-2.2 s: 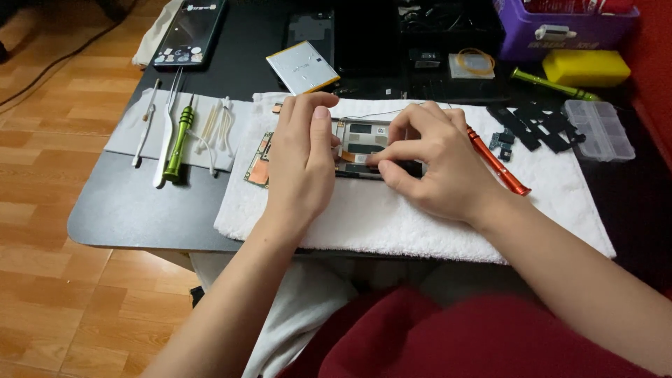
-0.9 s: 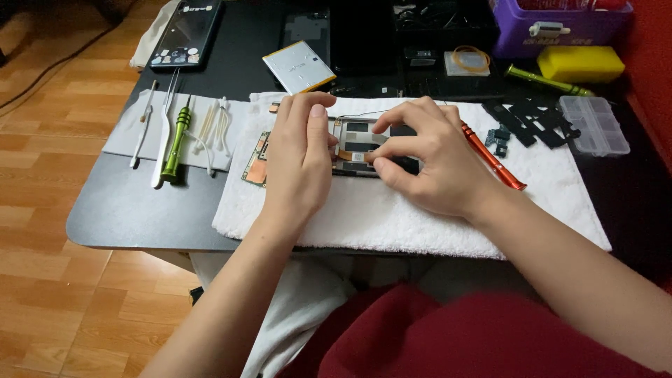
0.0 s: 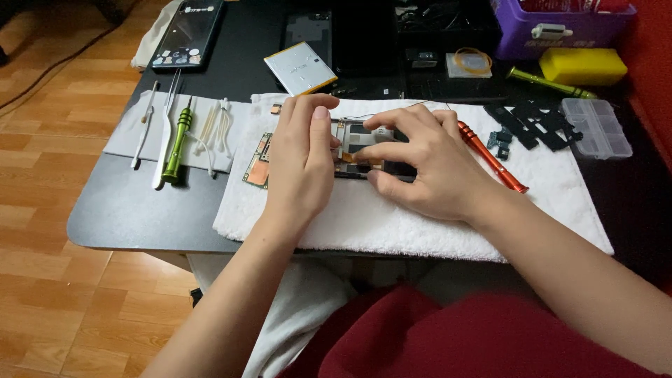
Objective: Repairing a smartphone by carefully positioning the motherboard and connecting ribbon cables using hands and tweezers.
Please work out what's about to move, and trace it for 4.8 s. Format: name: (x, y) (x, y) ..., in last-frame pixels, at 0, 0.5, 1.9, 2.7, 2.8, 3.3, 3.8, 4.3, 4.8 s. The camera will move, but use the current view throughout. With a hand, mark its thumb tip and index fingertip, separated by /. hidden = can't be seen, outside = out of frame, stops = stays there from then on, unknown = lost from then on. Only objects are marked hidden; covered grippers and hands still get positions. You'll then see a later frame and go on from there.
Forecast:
right hand: (374, 177)/(357, 165) (373, 178)/(351, 162) (379, 170)/(359, 169) (378, 167)/(371, 166) (374, 179)/(356, 165) (371, 183)/(351, 164) (377, 167)/(365, 169) (377, 166)/(372, 163) (378, 163)/(378, 170)

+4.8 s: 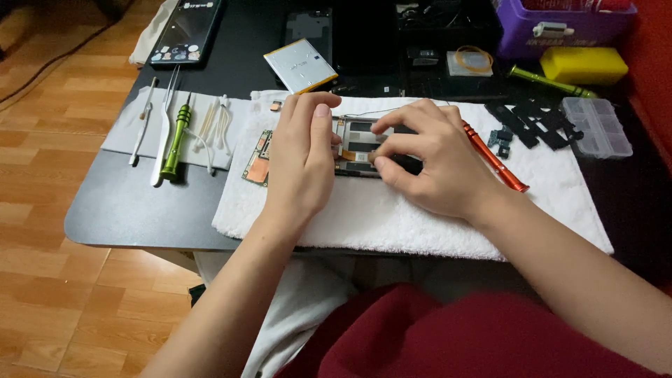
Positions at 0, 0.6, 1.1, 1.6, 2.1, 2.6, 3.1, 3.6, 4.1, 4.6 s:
green motherboard with copper shield: (257, 160) (257, 160) (257, 160) (257, 160) (265, 158) (272, 156) (275, 151) (321, 140) stops
left hand: (319, 108)/(341, 107) (319, 107)/(341, 107) (321, 107)/(341, 108) (319, 109)/(341, 107) (296, 94)/(312, 87) (269, 169)/(278, 119) (273, 175)/(276, 117) (314, 160)/(321, 92) (325, 167)/(326, 100) (325, 169)/(321, 100)
right hand: (378, 162)/(378, 169) (379, 171)/(356, 162) (379, 170)/(358, 166) (385, 151)/(378, 143) (364, 179)/(369, 108) (391, 177)/(369, 105) (381, 179)/(378, 96) (383, 164)/(384, 110) (386, 158)/(388, 109) (457, 99)/(442, 79)

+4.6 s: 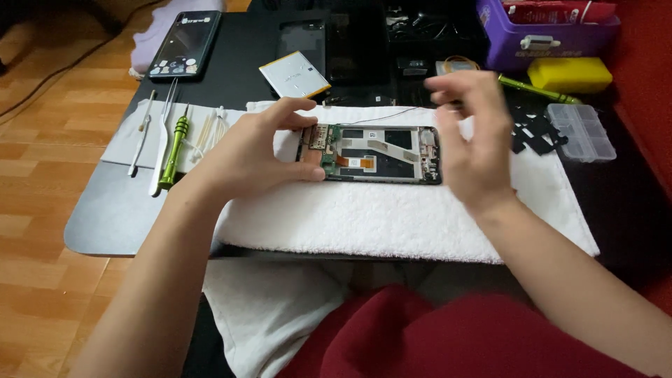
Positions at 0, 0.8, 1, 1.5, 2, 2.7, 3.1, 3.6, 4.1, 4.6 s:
green motherboard with copper shield: (319, 148) (319, 149) (318, 148) (236, 68) (252, 78) (269, 81) (275, 121) (281, 116) (300, 118) (305, 140)
left hand: (319, 176)/(314, 109) (318, 169)/(317, 122) (318, 170)/(316, 113) (171, 77)/(250, 90) (205, 80)/(277, 77) (239, 90)/(256, 71) (240, 103)/(257, 88) (249, 113)/(259, 112) (269, 120)/(270, 117) (274, 146)/(281, 130)
right hand: (444, 107)/(429, 89) (488, 96)/(477, 85) (484, 96)/(474, 87) (464, 107)/(446, 106) (454, 110)/(437, 111) (457, 109)/(437, 113) (459, 112)/(438, 107) stops

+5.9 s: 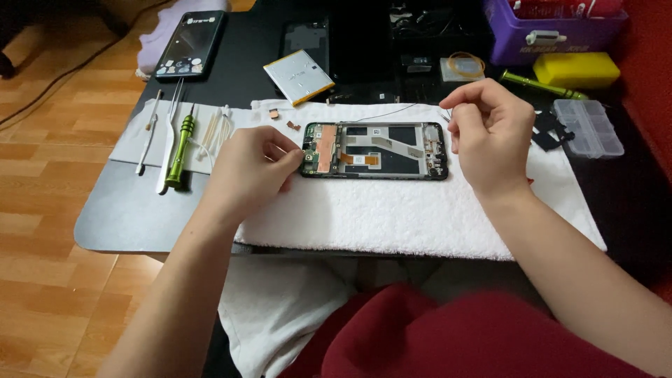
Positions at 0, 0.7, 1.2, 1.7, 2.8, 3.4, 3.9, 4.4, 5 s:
left hand: (295, 160)/(297, 156) (313, 162)/(306, 141) (316, 176)/(305, 152) (312, 183)/(303, 159) (312, 172)/(310, 148) (315, 172)/(313, 150) (326, 169)/(328, 130) (324, 165)/(330, 143) (323, 162)/(336, 135)

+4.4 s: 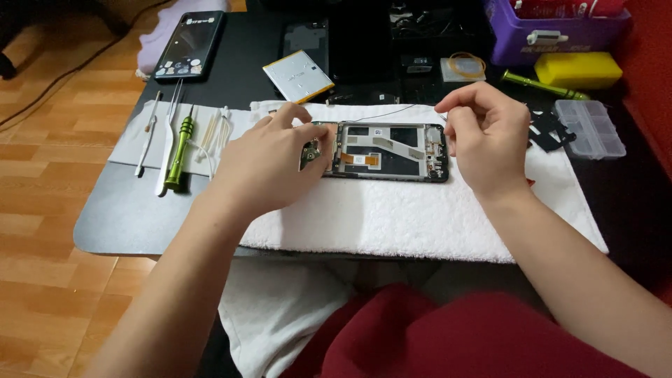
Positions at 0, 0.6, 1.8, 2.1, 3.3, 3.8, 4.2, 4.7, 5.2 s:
left hand: (322, 165)/(328, 143) (321, 162)/(334, 136) (320, 168)/(324, 128) (327, 181)/(322, 124) (302, 164)/(309, 136) (328, 172)/(336, 143) (327, 162)/(332, 158) (323, 165)/(329, 136) (303, 163)/(314, 134)

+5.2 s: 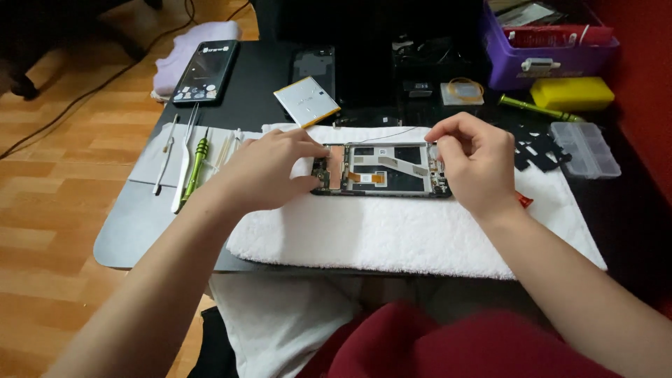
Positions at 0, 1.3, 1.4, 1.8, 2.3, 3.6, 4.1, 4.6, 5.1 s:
left hand: (312, 182)/(322, 156) (332, 160)/(336, 162) (333, 162)/(336, 164) (331, 186)/(336, 172) (324, 197)/(335, 169) (339, 179)/(333, 173) (333, 182)/(334, 166) (334, 183)/(337, 175) (330, 185)/(334, 182)

